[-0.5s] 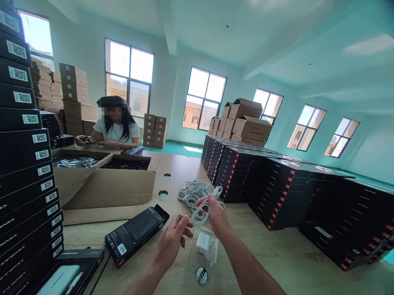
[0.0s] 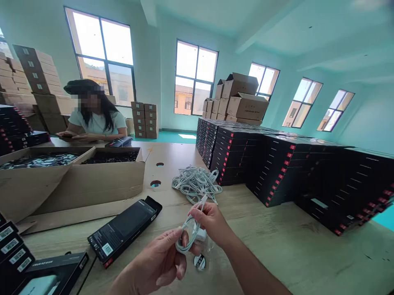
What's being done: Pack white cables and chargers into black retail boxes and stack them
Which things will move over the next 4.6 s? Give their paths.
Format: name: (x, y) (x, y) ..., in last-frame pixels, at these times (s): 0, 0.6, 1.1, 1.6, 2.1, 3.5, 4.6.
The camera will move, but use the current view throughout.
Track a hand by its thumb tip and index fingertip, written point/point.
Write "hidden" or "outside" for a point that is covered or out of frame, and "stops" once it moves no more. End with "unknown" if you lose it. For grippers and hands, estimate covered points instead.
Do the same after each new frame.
coiled white cable: (188, 233) (187, 221) (187, 223) (188, 223) (187, 224) (182, 236) (193, 223)
left hand: (183, 226)/(183, 242) (180, 220)/(171, 241) (183, 218)/(179, 238) (184, 220)/(187, 236) (184, 217)/(179, 236) (185, 220)/(186, 235) (193, 239)/(200, 250)
right hand: (192, 208)/(192, 218) (196, 203)/(196, 218) (196, 207)/(200, 222) (197, 201)/(198, 212) (198, 220)/(201, 232) (187, 221)/(180, 224) (200, 205)/(194, 201)

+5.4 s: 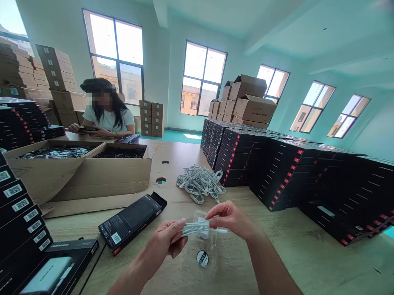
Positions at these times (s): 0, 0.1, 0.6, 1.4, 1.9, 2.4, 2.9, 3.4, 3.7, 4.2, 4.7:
coiled white cable: (196, 227) (195, 229) (197, 230) (188, 218) (187, 217) (190, 222) (197, 226) (216, 206) (206, 210) (183, 218) (187, 220)
clear plastic tray with white charger: (203, 244) (203, 244) (203, 244) (203, 244) (203, 244) (203, 244) (203, 244) (201, 233) (196, 213) (179, 209) (183, 207)
left hand: (189, 218)/(175, 241) (188, 217)/(173, 240) (190, 220)/(179, 242) (179, 214)/(187, 222) (192, 217)/(191, 221) (192, 219)/(196, 218) (198, 226)/(201, 217) (187, 236)/(187, 240) (190, 222)/(181, 208) (184, 215)/(178, 205) (188, 224)/(185, 207)
right hand: (207, 222)/(204, 219) (204, 227)/(203, 226) (201, 213)/(203, 217) (191, 217)/(186, 219) (190, 213)/(185, 220) (194, 215)/(185, 201) (201, 222)/(194, 214) (221, 194)/(220, 195) (215, 196)/(208, 197) (191, 213)/(191, 193) (197, 211)/(193, 197)

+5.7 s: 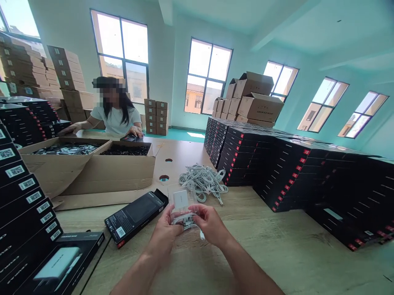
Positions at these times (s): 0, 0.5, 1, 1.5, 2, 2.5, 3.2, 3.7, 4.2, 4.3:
coiled white cable: (186, 220) (180, 216) (187, 223) (190, 225) (190, 232) (187, 238) (177, 234) stops
clear plastic tray with white charger: (183, 211) (175, 204) (181, 211) (184, 214) (187, 219) (186, 223) (175, 217) stops
left hand: (185, 230)/(185, 205) (176, 210)/(173, 194) (186, 217)/(179, 196) (190, 220)/(184, 197) (191, 228)/(188, 202) (189, 231)/(190, 205) (178, 226)/(180, 202) (177, 228)/(180, 203) (178, 227)/(180, 200) (177, 228)/(180, 198)
right hand: (188, 216)/(186, 210) (197, 208)/(196, 206) (198, 203)/(201, 207) (198, 202)/(201, 202) (194, 207)/(189, 199) (194, 213)/(186, 206) (189, 222)/(182, 198) (190, 222)/(182, 200) (187, 214)/(183, 198) (188, 214)/(185, 197)

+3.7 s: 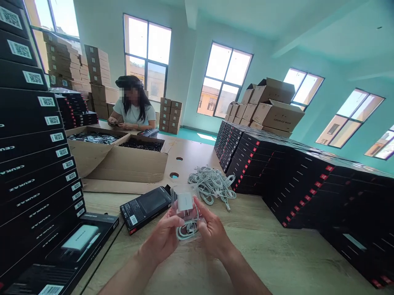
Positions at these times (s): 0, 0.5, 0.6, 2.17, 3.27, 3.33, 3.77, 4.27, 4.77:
coiled white cable: (187, 230) (187, 228) (186, 229) (194, 212) (205, 219) (205, 213) (209, 209) hidden hidden
clear plastic tray with white charger: (187, 215) (186, 214) (186, 214) (202, 206) (216, 215) (217, 209) (213, 200) (202, 228) (200, 225)
black retail box: (145, 208) (145, 208) (145, 208) hidden (184, 220) (187, 218) (205, 225) (205, 223) (201, 222)
right hand: (198, 220)/(192, 198) (196, 212)/(193, 196) (197, 212)/(195, 195) (218, 202)/(216, 194) (214, 221)/(209, 207) (219, 213)/(213, 203) (228, 199)/(222, 195) (225, 200)/(221, 197) (221, 206)/(219, 207)

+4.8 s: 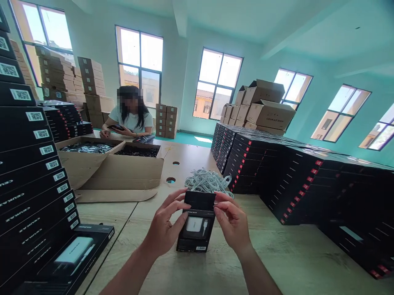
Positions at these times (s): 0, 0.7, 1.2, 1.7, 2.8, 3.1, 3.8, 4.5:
clear plastic tray with white charger: (196, 229) (195, 232) (206, 213) (178, 230) hidden hidden hidden hidden
black retail box: (196, 225) (196, 230) (205, 219) (176, 237) hidden hidden hidden hidden
black retail box: (355, 238) (355, 238) (355, 238) (355, 238) (355, 238) (355, 238) (354, 231) (247, 227)
left hand: (187, 213)/(190, 212) (185, 213)/(191, 215) (194, 225)/(195, 194) (179, 263)/(184, 214) unknown
right hand: (216, 208)/(214, 209) (210, 218)/(206, 217) (224, 196)/(219, 194) (203, 214)/(197, 211) (188, 229)/(182, 227) (197, 219)/(192, 213) (362, 211)/(362, 205) (270, 257)/(265, 237)

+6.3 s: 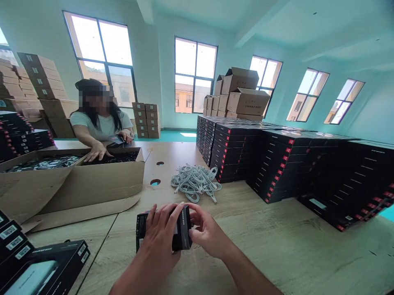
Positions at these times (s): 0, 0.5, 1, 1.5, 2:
black retail box: (164, 230) (169, 231) (163, 225) (150, 220) (131, 232)
clear plastic tray with white charger: hidden hidden hidden (194, 197) (184, 247)
left hand: (171, 240)/(185, 207) (174, 246)/(192, 214) (169, 230)/(179, 201) (161, 220)/(164, 197) (181, 231)/(188, 209)
right hand: (189, 233)/(182, 207) (192, 235)/(184, 211) (195, 221)/(184, 214) (211, 195)/(212, 194) (194, 218)/(192, 212)

